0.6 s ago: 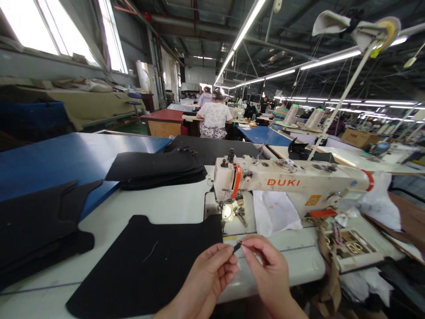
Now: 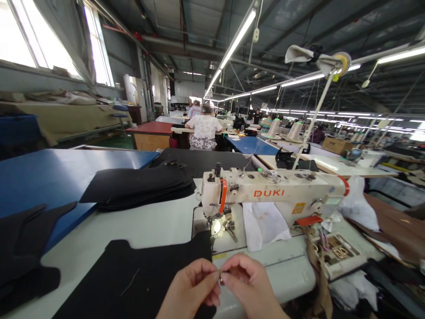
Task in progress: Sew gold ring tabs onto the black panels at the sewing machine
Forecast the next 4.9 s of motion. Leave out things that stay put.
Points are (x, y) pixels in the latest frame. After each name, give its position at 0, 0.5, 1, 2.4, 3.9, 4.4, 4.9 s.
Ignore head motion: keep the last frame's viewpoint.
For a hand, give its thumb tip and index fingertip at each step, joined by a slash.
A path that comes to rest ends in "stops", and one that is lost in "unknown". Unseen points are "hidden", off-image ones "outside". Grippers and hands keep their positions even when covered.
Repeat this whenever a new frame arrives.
black fabric panel: (136, 282) (136, 282) (136, 282) (136, 282) (141, 294) stops
small black strap tab: (218, 277) (217, 271) (216, 280) (216, 276) (209, 238) stops
small gold ring: (220, 280) (219, 275) (212, 286) (212, 277) (206, 247) hidden hidden
left hand: (223, 270)/(218, 281) (223, 271)/(218, 267) (212, 290)/(211, 286) (217, 282)/(214, 280) (200, 256)/(204, 235) (205, 248)/(208, 249) (207, 246)/(207, 252)
right hand: (223, 276)/(223, 272) (222, 267)/(222, 267) (215, 291)/(219, 278) (222, 280)/(222, 270) (213, 249)/(210, 251) (211, 247)/(209, 249) (213, 243)/(211, 249)

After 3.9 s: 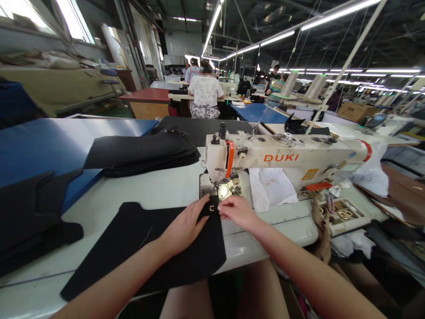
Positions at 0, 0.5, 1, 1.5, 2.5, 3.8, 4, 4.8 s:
black fabric panel: (151, 246) (152, 246) (154, 245) (159, 241) (164, 238) (162, 236) (167, 225) (175, 208)
left hand: (207, 216)/(210, 198) (212, 209)/(214, 210) (213, 207)/(214, 213) (214, 207)/(214, 213) (217, 209)/(216, 213) (215, 211)/(219, 209) (216, 204)/(220, 203) (217, 196)/(220, 194)
right hand: (219, 210)/(216, 211) (217, 208)/(215, 210) (218, 205)/(217, 210) (221, 276)/(213, 239) (220, 234)/(213, 229) (220, 218)/(217, 217) (221, 210)/(219, 212) (221, 202)/(219, 203)

